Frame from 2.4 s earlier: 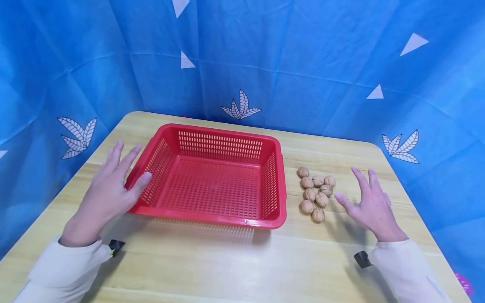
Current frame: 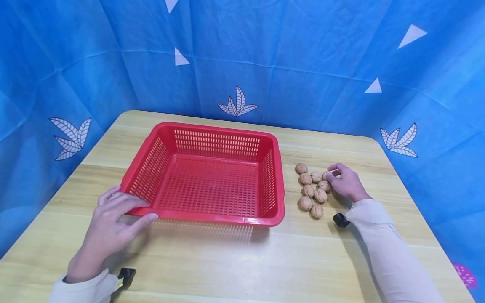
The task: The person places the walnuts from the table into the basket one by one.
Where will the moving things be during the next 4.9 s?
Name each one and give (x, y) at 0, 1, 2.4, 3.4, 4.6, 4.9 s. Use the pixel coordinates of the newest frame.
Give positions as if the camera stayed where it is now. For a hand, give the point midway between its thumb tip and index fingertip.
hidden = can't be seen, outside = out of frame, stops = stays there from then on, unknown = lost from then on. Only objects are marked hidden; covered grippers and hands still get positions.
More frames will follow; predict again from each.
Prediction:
light brown walnut: (327, 176) (332, 172) (323, 157) (287, 145) (243, 151) (243, 152)
left hand: (148, 213) (148, 212) (148, 212) (150, 212) (151, 207) (151, 203)
right hand: (326, 172) (329, 168) (317, 153) (280, 141) (235, 152) (234, 154)

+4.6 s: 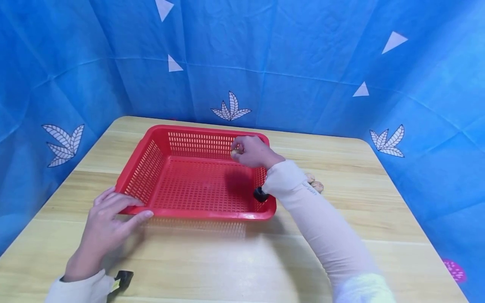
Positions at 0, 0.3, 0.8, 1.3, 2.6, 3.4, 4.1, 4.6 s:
light brown walnut: (236, 154) (237, 155) (245, 176) stops
light brown walnut: (310, 178) (310, 178) (310, 178) (310, 178) (310, 178) (310, 178) (311, 177) (313, 166)
right hand: (228, 155) (228, 157) (234, 153) (252, 145) (299, 158) (305, 171) (306, 175) (307, 164)

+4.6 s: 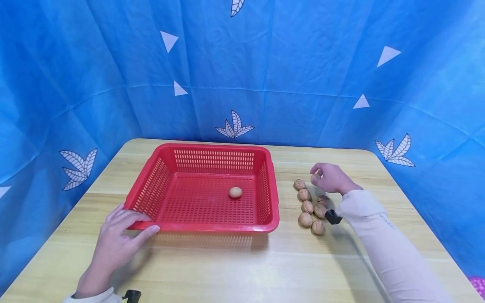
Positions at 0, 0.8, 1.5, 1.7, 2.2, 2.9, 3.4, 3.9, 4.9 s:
light brown walnut: (316, 178) (298, 162) (275, 158) (266, 159) (250, 165) (238, 178) stops
right hand: (310, 177) (292, 161) (268, 157) (259, 159) (243, 166) (243, 166) (259, 163) (280, 164) (293, 179)

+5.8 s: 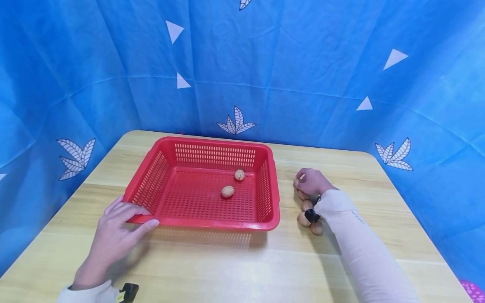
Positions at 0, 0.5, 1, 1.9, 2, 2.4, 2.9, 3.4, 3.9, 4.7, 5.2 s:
light brown walnut: (298, 183) (300, 179) (301, 168) (287, 158) (284, 157) (276, 158) (261, 159) (252, 165) (250, 203) stops
right hand: (294, 182) (296, 178) (296, 166) (281, 156) (279, 157) (269, 156) (255, 159) (245, 164) (242, 166) (258, 161) (282, 163)

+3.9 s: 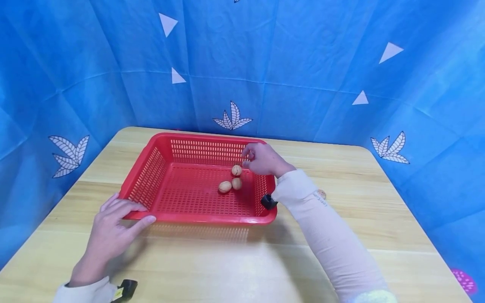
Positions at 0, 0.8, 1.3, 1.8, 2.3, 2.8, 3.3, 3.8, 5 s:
light brown walnut: hidden hidden hidden (319, 195) (319, 195) (319, 193) (319, 193) (317, 185) (301, 163)
right hand: (239, 162) (255, 156) (279, 159) (298, 168) (310, 180) (314, 190) (312, 191) (311, 182) (294, 160)

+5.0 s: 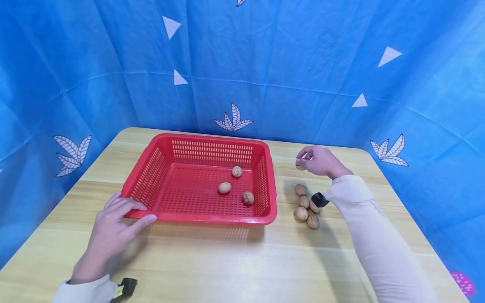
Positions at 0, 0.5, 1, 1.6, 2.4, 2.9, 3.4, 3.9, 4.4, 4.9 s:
light brown walnut: (301, 164) (288, 158) (272, 157) (254, 158) (233, 182) stops
right hand: (294, 162) (281, 155) (265, 154) (248, 156) (238, 160) (245, 158) (266, 158) (287, 171) (294, 185) (294, 188)

